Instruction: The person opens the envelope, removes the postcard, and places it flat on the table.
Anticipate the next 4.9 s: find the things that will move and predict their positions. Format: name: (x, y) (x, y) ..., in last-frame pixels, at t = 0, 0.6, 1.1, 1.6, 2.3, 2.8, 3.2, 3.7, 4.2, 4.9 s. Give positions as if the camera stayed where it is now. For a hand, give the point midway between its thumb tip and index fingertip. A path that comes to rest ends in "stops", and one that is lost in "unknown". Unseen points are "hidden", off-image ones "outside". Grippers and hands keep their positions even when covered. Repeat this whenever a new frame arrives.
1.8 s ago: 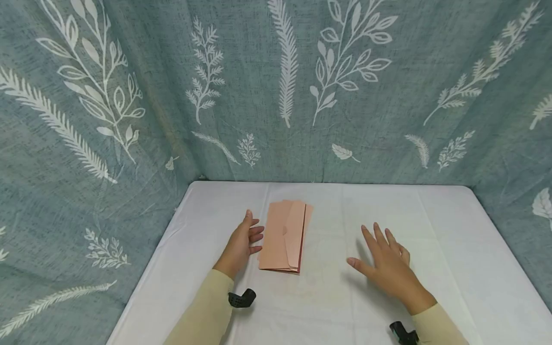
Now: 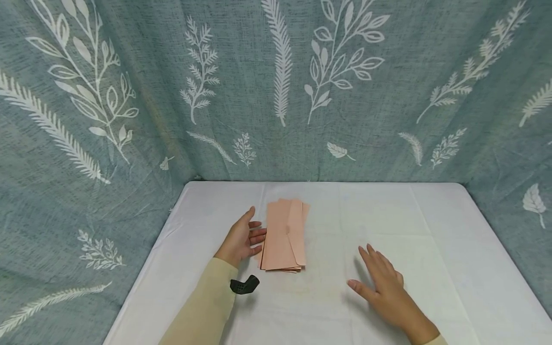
pink paper envelope: (284, 234) (288, 233) (290, 234) (292, 235) (300, 241) (308, 248) (318, 262) (327, 284) (328, 291) (328, 292)
left hand: (248, 214) (255, 217) (263, 226) (265, 226) (273, 232) (280, 237) (288, 247) (298, 265) (299, 272) (297, 271)

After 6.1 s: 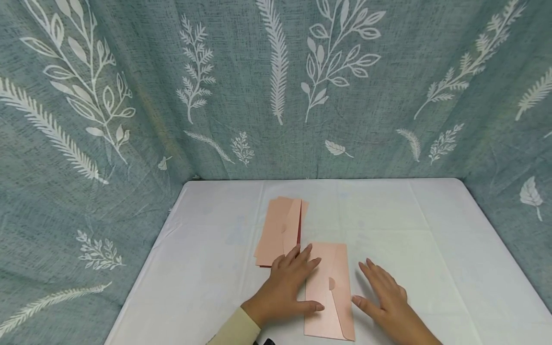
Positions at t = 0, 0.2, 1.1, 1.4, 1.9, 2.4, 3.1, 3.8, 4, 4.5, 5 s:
right hand: (341, 275) (341, 275) (332, 277) (326, 278) (316, 280) (315, 283) stops

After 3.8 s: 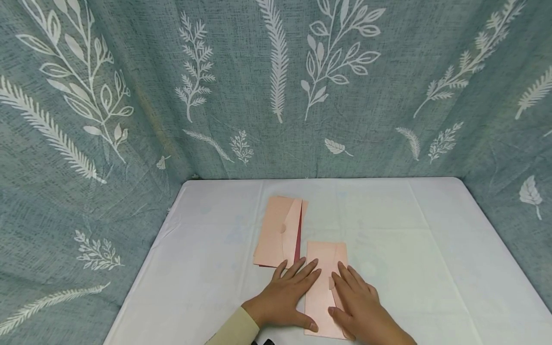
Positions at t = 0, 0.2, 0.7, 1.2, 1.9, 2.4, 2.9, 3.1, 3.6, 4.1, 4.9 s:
right hand: (317, 285) (318, 286) (318, 286) (319, 283) (322, 281) (323, 280) (325, 278) stops

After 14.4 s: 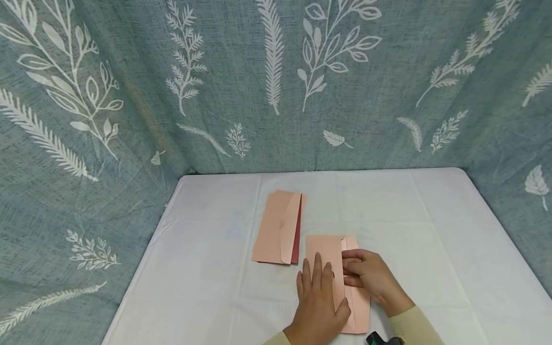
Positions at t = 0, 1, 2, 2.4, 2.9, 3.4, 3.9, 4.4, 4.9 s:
green postcard with white text: hidden (343, 264) (348, 272) (349, 272) (349, 272) (351, 271) (354, 269) (357, 267) (359, 267)
right hand: (329, 255) (331, 255) (337, 253) (340, 252) (343, 252) (347, 251) (352, 249) (355, 247) (357, 247)

